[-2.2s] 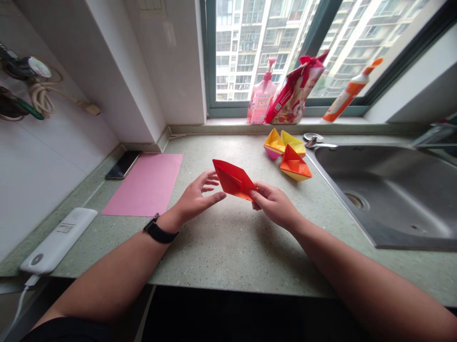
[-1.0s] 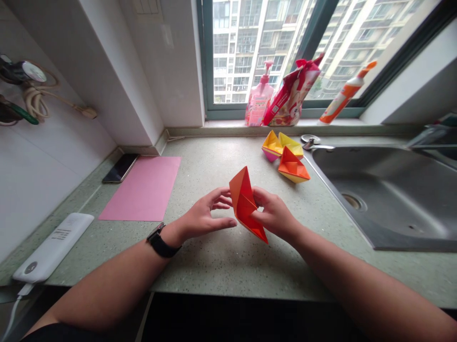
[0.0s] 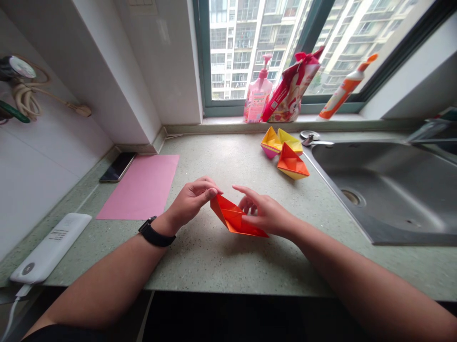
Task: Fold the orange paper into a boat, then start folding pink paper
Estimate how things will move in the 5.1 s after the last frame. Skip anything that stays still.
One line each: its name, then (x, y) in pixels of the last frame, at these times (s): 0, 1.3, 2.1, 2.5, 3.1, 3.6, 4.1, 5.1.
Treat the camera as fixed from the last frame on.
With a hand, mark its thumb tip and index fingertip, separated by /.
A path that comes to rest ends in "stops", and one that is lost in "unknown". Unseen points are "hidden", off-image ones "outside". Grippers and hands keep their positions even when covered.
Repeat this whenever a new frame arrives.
orange paper boat: (234, 217) (328, 140) (332, 144) (322, 145) (272, 161) (261, 166) (263, 165) (260, 169)
yellow and orange nested paper boats: (292, 163) (292, 163) (297, 165) (257, 174) (213, 190) (210, 189) (195, 175) (190, 172)
left hand: (220, 190)/(222, 199) (227, 187)/(224, 186) (283, 175)/(282, 179) (238, 184)/(246, 188) (206, 184)/(204, 173) (208, 185)/(206, 183) (194, 170)/(201, 175) (182, 169)/(193, 164)
right hand: (242, 218)/(229, 189) (339, 138)/(331, 146) (338, 144)/(334, 149) (325, 144)/(321, 149) (277, 163)/(276, 165) (268, 168)/(267, 170) stops

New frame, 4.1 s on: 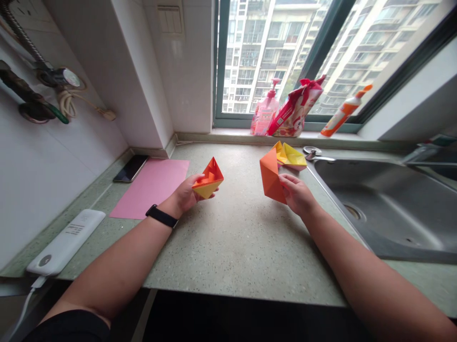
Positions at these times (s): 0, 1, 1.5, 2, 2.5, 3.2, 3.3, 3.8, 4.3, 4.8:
orange paper boat: (271, 176) (268, 179) (268, 179) (266, 179) (266, 180) (249, 188) (248, 190) (246, 191) (243, 194) (239, 205)
yellow and orange nested paper boats: (208, 181) (204, 177) (206, 185) (206, 184) (205, 175) (228, 188) (229, 190) (228, 190) (229, 192) (234, 197)
left hand: (207, 176)/(212, 181) (194, 174)/(205, 170) (194, 175)/(210, 178) (197, 180)/(211, 177) (195, 169)/(209, 171) (227, 191)/(228, 180) (229, 194)/(229, 181) (228, 194)/(230, 182) (229, 193)/(231, 182) (235, 202)/(237, 187)
right hand: (278, 178)/(277, 180) (275, 179)/(275, 182) (275, 180)/(274, 182) (273, 181)/(272, 185) (273, 181)/(271, 184) (254, 189)/(254, 195) (252, 190)/(253, 197) (250, 192)/(251, 199) (248, 197)/(249, 203) (241, 207)/(243, 211)

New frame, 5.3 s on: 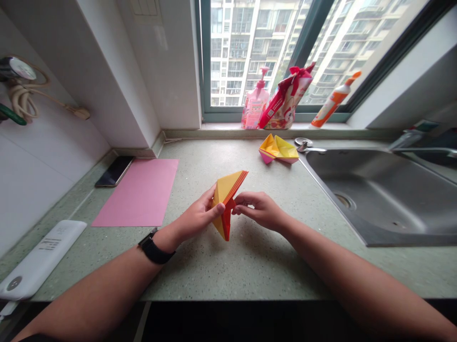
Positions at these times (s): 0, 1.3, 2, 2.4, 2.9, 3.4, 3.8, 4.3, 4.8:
orange paper boat: (228, 207) (231, 217) (232, 209) (233, 210) (273, 173) (292, 170) (285, 170) stops
yellow and orange nested paper boats: (224, 199) (230, 201) (229, 196) (230, 197) (266, 170) (291, 176) (284, 174) stops
left hand: (231, 206)/(234, 186) (223, 205)/(226, 205) (221, 201)/(214, 209) (221, 203)/(216, 209) (217, 196)/(214, 196) (213, 192)/(213, 193) (213, 192)/(214, 192) (210, 192)/(212, 192) (207, 191)/(209, 191)
right hand: (232, 209)/(231, 211) (241, 205)/(239, 208) (239, 198)/(239, 202) (240, 197)/(240, 201) (273, 169)/(268, 172) (293, 171)/(296, 175) (301, 161)/(302, 167) (288, 186)/(291, 187) (290, 177)/(291, 179)

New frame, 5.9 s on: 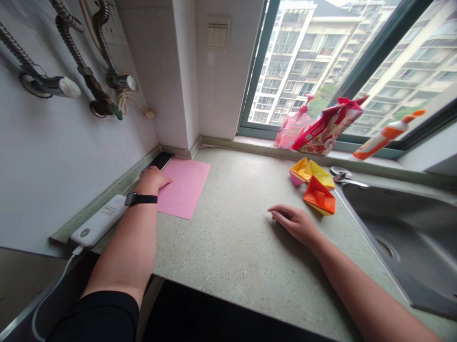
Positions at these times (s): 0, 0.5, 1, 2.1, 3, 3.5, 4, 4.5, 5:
pink paper sheet: (180, 186) (181, 187) (183, 186) (250, 192) (262, 198) (253, 218) (259, 221) stops
left hand: (172, 181)/(155, 171) (174, 183)/(159, 173) (173, 185)/(162, 176) (221, 196)/(228, 193) (236, 192)/(230, 188) (230, 211)/(221, 185) (250, 236)/(254, 224) (257, 251)/(258, 241) (259, 247)/(265, 243)
right hand: (271, 213)/(267, 215) (271, 214)/(267, 215) (271, 215)/(268, 216) (274, 212)/(267, 212) (284, 212)/(274, 204) (273, 220)/(272, 200) (272, 225)/(272, 200) (274, 223)/(270, 203) (277, 220)/(271, 205)

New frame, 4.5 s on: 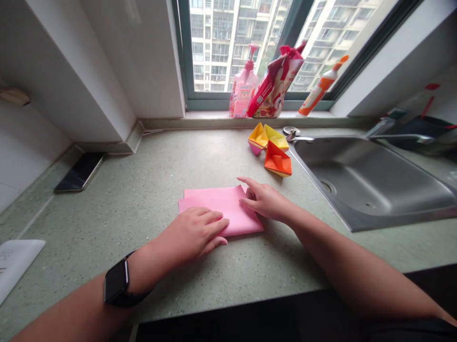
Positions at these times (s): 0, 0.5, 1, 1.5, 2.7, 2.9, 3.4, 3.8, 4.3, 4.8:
pink paper sheet: (221, 211) (223, 212) (225, 211) (227, 213) stops
left hand: (227, 241)/(227, 228) (227, 237)/(234, 228) (220, 234)/(237, 221) (222, 231)/(227, 210) (226, 235)/(228, 213) unknown
right hand: (241, 201)/(235, 180) (244, 197)/(235, 182) (244, 195)/(236, 181) (243, 196)/(238, 182) (245, 195)/(240, 183) (245, 195)/(240, 183) (245, 195)/(240, 182) (245, 194)/(243, 194) (248, 199)/(245, 197) (249, 218)/(244, 194)

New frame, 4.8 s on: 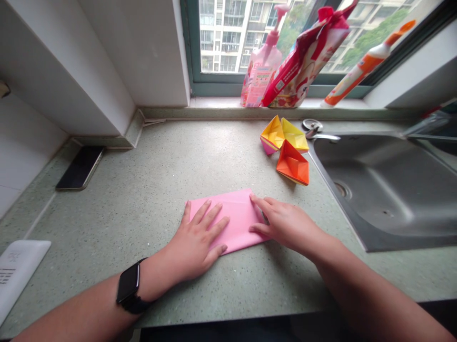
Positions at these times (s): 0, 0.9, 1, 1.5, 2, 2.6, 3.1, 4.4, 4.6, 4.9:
pink paper sheet: (229, 220) (226, 218) (226, 217) (224, 214) (221, 214) (224, 220) (221, 215) (219, 214) (222, 216) (225, 217)
left hand: (223, 247)/(229, 220) (224, 249)/(230, 219) (225, 249)/(232, 224) (232, 258)/(251, 246) (261, 263)/(266, 236) (220, 268)/(224, 253) (183, 273)/(180, 269) (234, 265)/(238, 246) (229, 262)/(233, 251) (209, 263)/(214, 256)
right hand: (253, 226)/(250, 199) (258, 238)/(247, 196) (260, 238)/(246, 195) (264, 222)/(247, 196) (262, 222)/(246, 196) (261, 237)/(247, 200) (263, 238)/(247, 202) (242, 245)/(246, 230) (253, 242)/(258, 226) (263, 238)/(268, 221)

